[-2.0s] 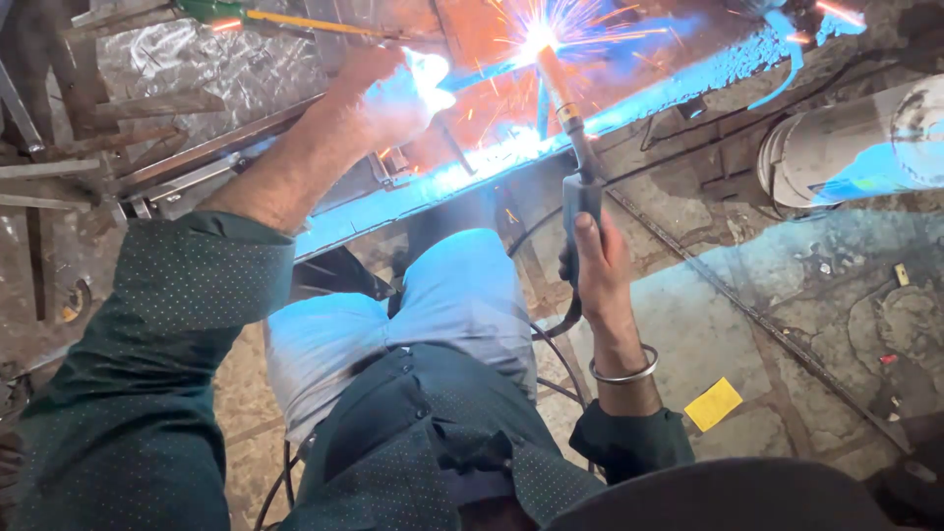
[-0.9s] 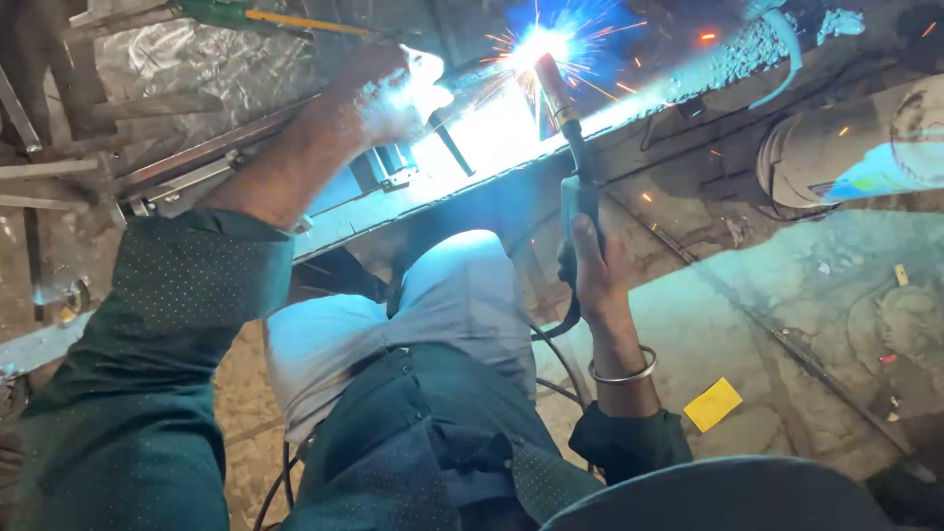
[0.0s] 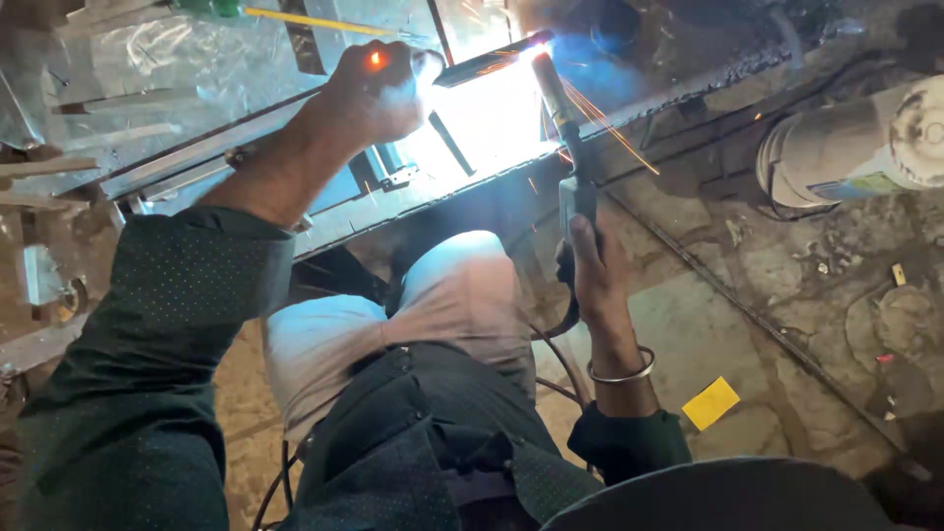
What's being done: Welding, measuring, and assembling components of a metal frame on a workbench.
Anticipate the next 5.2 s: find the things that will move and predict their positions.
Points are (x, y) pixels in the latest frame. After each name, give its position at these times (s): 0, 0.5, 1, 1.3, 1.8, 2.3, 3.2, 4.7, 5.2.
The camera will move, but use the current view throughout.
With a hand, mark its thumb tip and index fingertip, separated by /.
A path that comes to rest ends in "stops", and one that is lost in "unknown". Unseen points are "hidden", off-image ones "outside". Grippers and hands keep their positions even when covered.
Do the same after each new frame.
welding torch: (577, 177) (612, 200) (727, 213) (718, 196) (713, 156) (676, 135) stops
welded U-shaped metal frame: (469, 69) (464, 83) (501, 117) (493, 122) (494, 137) (384, 152) (149, 242) hidden hidden
left hand: (429, 93)/(427, 73) (444, 106)/(419, 93) (456, 148)/(436, 135) (449, 152)/(434, 139) (463, 165)/(448, 152) (418, 152)/(420, 123) (196, 230)/(182, 202) unknown
right hand: (580, 216)/(566, 228) (613, 234)/(594, 247) (712, 223)/(688, 243) (705, 212)/(690, 230) (732, 156)/(712, 169) (650, 187)/(678, 181) (598, 181)/(617, 168) (593, 163)/(608, 145) (646, 180)/(659, 163)

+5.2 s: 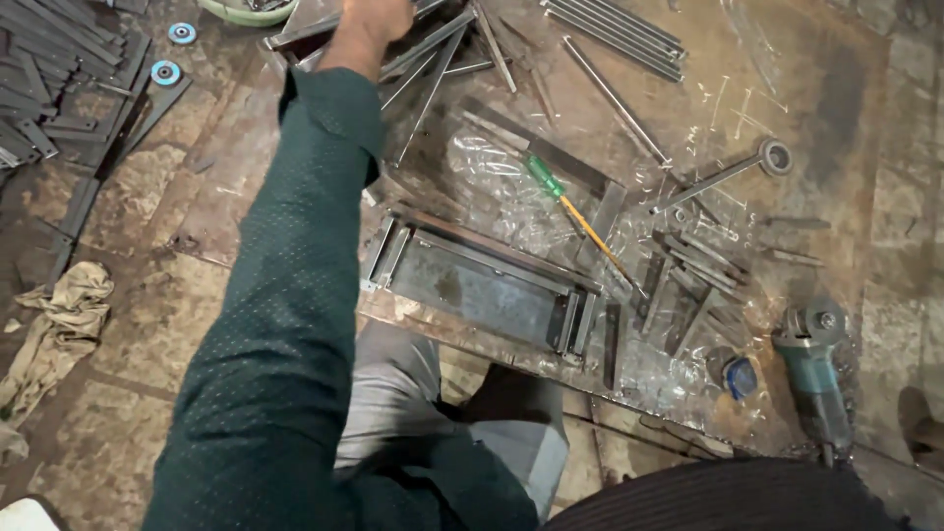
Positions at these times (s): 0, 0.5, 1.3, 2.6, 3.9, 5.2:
long square metal tube: (615, 100) (615, 100) (632, 93) (461, 288) (492, 298) (489, 296)
right hand: (647, 467)/(659, 461) (641, 422)/(653, 416) (634, 134)/(652, 133) (510, 317)/(525, 304) (599, 347)/(607, 334) (701, 325)/(699, 322)

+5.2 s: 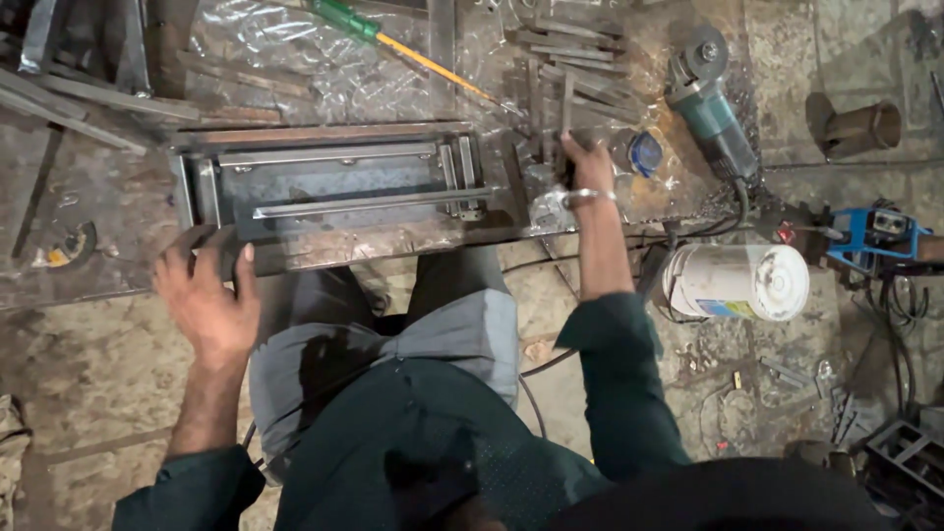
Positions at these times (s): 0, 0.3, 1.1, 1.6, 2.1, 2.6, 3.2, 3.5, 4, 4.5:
short square metal bar: (519, 180) (485, 163) hidden hidden hidden (266, 71) (370, 232) (356, 238) (353, 236) (365, 211)
short square metal bar: (239, 21) (239, 21) (239, 21) (239, 21) (239, 21) (261, 68) (363, 221) (348, 222) (346, 220) (276, 199)
left hand: (251, 250)/(231, 234) (273, 250)/(253, 226) (139, 243)/(109, 228) (126, 229)/(94, 222) (127, 224)/(102, 226) (111, 218)/(79, 215) (322, 262)/(311, 215) (327, 260)/(314, 231) (336, 257)/(322, 225) (278, 244)/(284, 239)
right hand: (563, 136)/(563, 134) (509, 184)/(504, 181) (430, 132)/(455, 114) (241, 74)/(238, 26) (221, 92)/(214, 39) (279, 99)/(297, 90) (367, 252)/(368, 235) (358, 268)/(350, 218) (324, 266)/(331, 225) (389, 191)/(378, 175)

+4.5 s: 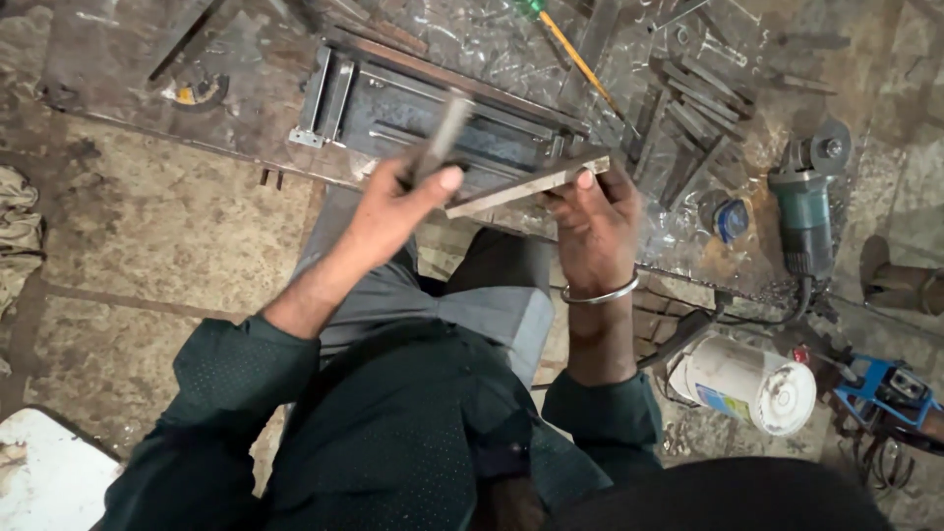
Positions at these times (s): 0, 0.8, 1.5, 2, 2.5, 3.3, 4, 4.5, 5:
short square metal bar: (528, 184) (516, 185) (532, 203) (536, 192) (548, 203) (531, 184) (537, 175) (532, 187) (553, 179)
short square metal bar: (441, 140) (433, 192) (446, 337) (467, 342) (488, 361) (452, 201) (481, 195) (498, 196) (451, 176)
left hand: (456, 180)/(453, 178) (480, 238)/(464, 219) (495, 286)/(477, 235) (483, 268)/(471, 252) (486, 282)/(489, 264) (485, 237)/(489, 219) (504, 234)/(502, 218) (509, 241)/(506, 237) (464, 216)/(462, 214)
right hand: (587, 177)/(581, 158) (555, 184)/(561, 139) (557, 206)/(548, 147) (546, 208)/(545, 168) (553, 215)/(557, 163) (532, 181)/(552, 149) (541, 188)/(548, 169) (528, 192)/(540, 194) (545, 193)/(559, 195)

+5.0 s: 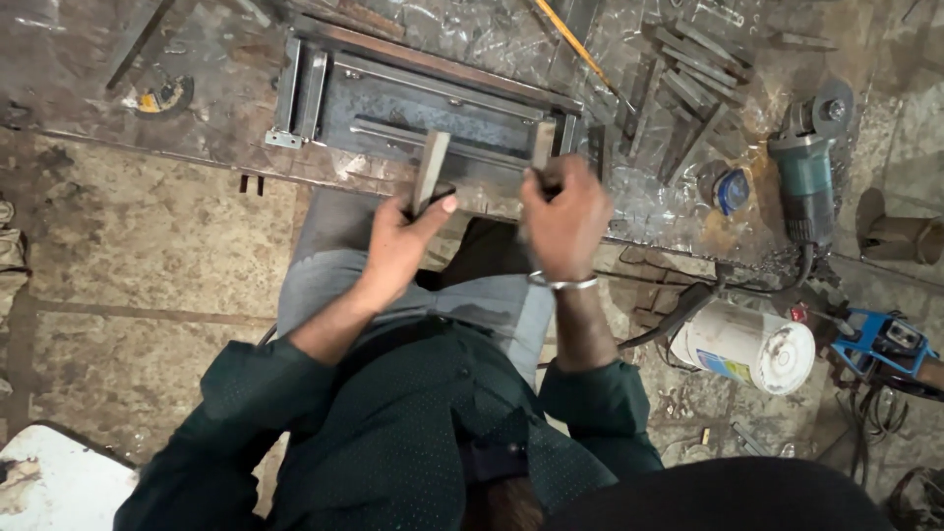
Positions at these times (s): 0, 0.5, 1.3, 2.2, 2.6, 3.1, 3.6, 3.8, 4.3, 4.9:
long square metal tube: (454, 146) (454, 146) (434, 157) (388, 232) (390, 231) (385, 223) (368, 207) (380, 201) (386, 179) (383, 182)
short square metal bar: (541, 159) (568, 157) (564, 154) (552, 154) (553, 159) (548, 161) (555, 154) (552, 159) (553, 160) (619, 181)
short square metal bar: (429, 174) (376, 176) hidden (406, 242) (406, 243) (402, 236) (386, 230) (396, 232) (401, 221) (397, 223)
left hand: (449, 205)/(448, 202) (402, 200)/(400, 204) (440, 186)/(463, 172) (382, 246)/(400, 224) (382, 246)/(399, 222) (376, 242)/(395, 216) (364, 236)/(379, 210) (368, 234)/(388, 208) (363, 231)/(398, 195) (365, 225)/(393, 199)
right hand: (533, 174)/(549, 175) (574, 160)/(586, 155) (588, 157)/(600, 152) (534, 192)/(561, 161) (534, 222)/(551, 186) (531, 220)/(545, 190) (535, 212)/(562, 198) (539, 212)/(562, 198) (543, 200)/(550, 207) (608, 218)/(621, 219)

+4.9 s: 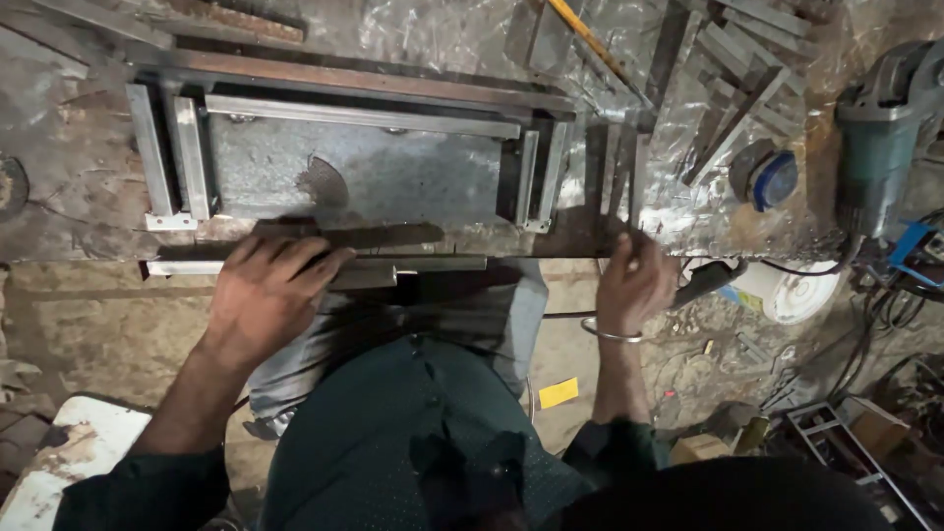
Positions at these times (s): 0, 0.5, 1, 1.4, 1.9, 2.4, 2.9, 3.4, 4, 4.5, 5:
long square metal tube: (319, 265) (321, 265) (318, 268) (319, 267) (302, 243) (304, 257) (337, 293) (341, 297) (332, 298) (328, 292) (322, 299)
short square metal bar: (354, 277) (356, 270) (354, 277) (354, 278) (346, 257) (352, 271) (363, 298) (367, 303) (361, 300) (359, 295) (352, 302)
short dark metal bar: (609, 171) (609, 171) (609, 171) (609, 171) (609, 171) (609, 171) (612, 182) (616, 193) (533, 370) (528, 364) (510, 429)
left hand: (316, 282)/(344, 252) (312, 281)/(348, 244) (317, 289)/(345, 251) (314, 287)/(341, 251) (316, 278)/(333, 230) (311, 289)/(338, 253) (333, 307)/(350, 282) (345, 309)/(359, 286) (338, 309)/(352, 286) (332, 306)/(349, 279) (332, 311)/(345, 288)
right hand: (619, 235)/(635, 234) (519, 172)/(540, 129) (514, 162)/(556, 145) (381, 186)/(387, 90) (494, 145)/(517, 83) (226, 167)/(185, 66) (546, 196)/(571, 142) (599, 225)/(625, 229) (545, 397)/(512, 372) (537, 387)/(553, 403) (560, 446)/(544, 472)

